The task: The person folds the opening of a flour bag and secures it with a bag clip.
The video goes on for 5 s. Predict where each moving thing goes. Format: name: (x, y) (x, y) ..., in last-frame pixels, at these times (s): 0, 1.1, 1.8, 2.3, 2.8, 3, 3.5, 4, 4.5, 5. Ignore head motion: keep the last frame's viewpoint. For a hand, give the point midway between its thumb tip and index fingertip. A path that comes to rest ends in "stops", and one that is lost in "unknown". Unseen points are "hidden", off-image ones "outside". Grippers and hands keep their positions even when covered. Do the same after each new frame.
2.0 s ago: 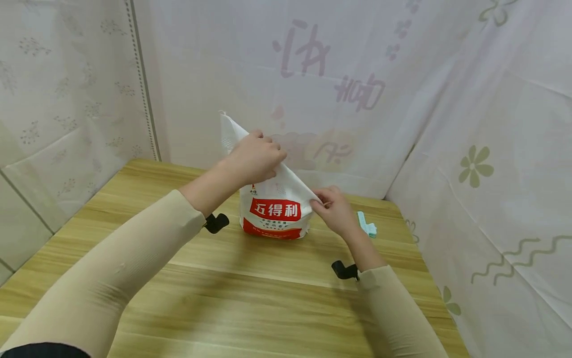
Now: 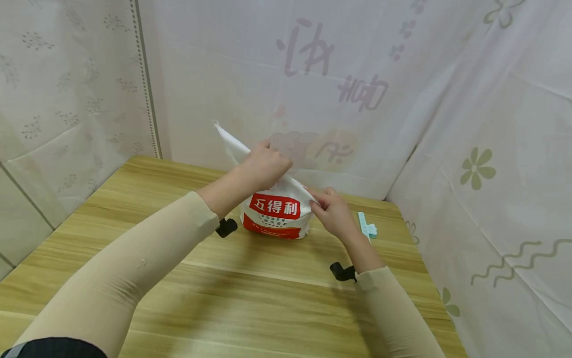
left hand: (291, 173) (282, 171) (285, 167) (278, 170) (274, 173) (268, 172) (266, 164) (265, 164) (267, 162) (270, 158)

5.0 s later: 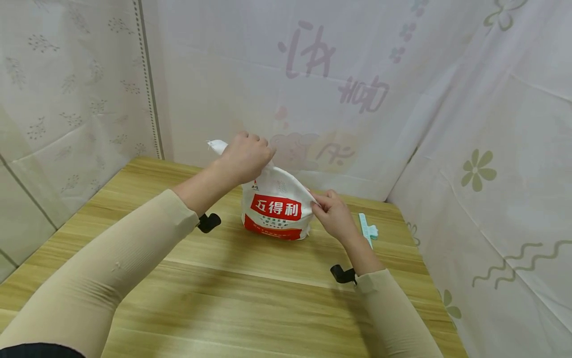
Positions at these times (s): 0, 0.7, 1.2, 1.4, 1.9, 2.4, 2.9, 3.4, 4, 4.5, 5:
left hand: (271, 159) (274, 164) (273, 169) (285, 175) (294, 178) (298, 179) (289, 173) (287, 171) (285, 176) stops
right hand: (320, 199) (320, 199) (321, 200) (320, 200) (321, 199) (321, 198) (315, 197) (322, 199) (322, 203) (328, 198) (370, 201)

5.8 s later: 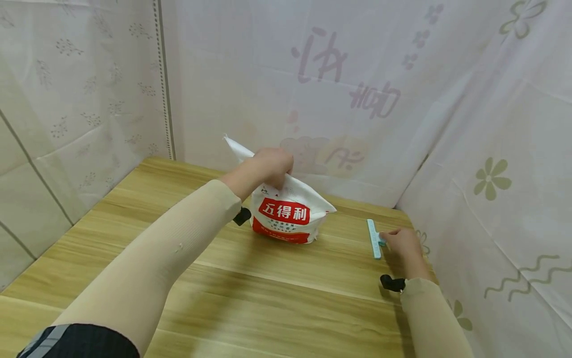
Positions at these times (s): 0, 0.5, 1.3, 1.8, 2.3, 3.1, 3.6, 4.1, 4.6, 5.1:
light teal bag clip: (375, 239) (375, 239) (381, 221) (379, 207) (380, 198) (379, 192) (376, 185) (376, 180) (374, 175) (361, 170)
right hand: (397, 237) (395, 239) (399, 219) (395, 206) (398, 199) (398, 193) (394, 186) (393, 180) (391, 176) (380, 171)

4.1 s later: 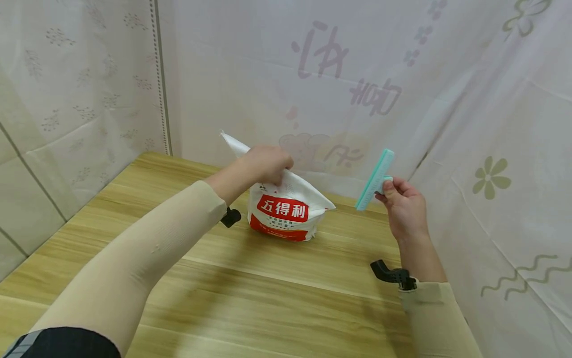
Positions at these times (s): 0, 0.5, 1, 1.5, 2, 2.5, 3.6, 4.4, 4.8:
light teal bag clip: (376, 180) (375, 175) (362, 170) (333, 173) (318, 176) (312, 180) (305, 180) stops
right hand: (394, 180) (392, 176) (381, 171) (352, 173) (338, 177) (331, 180) (322, 183) stops

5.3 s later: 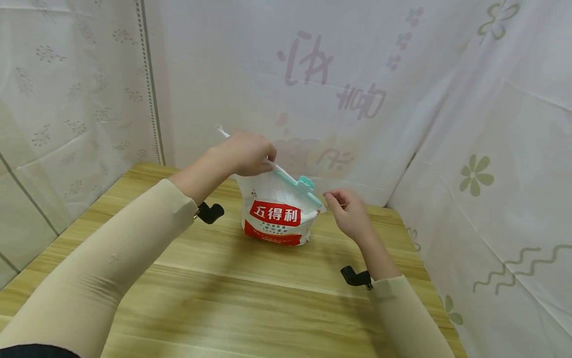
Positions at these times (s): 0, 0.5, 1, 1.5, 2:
left hand: (281, 167) (283, 163) (287, 157) (278, 152) (284, 140)
right hand: (335, 196) (333, 211) stops

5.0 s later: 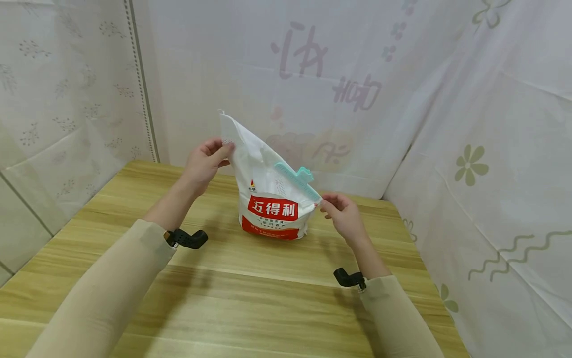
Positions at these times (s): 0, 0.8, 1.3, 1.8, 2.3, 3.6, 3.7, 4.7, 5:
left hand: (243, 145) (243, 143) (243, 171) (257, 204) (258, 203) (255, 176) (255, 176) (250, 163) (247, 163)
right hand: (331, 200) (332, 201) (324, 210) (311, 218) (312, 217) (325, 200) (326, 200) (331, 194) (332, 193)

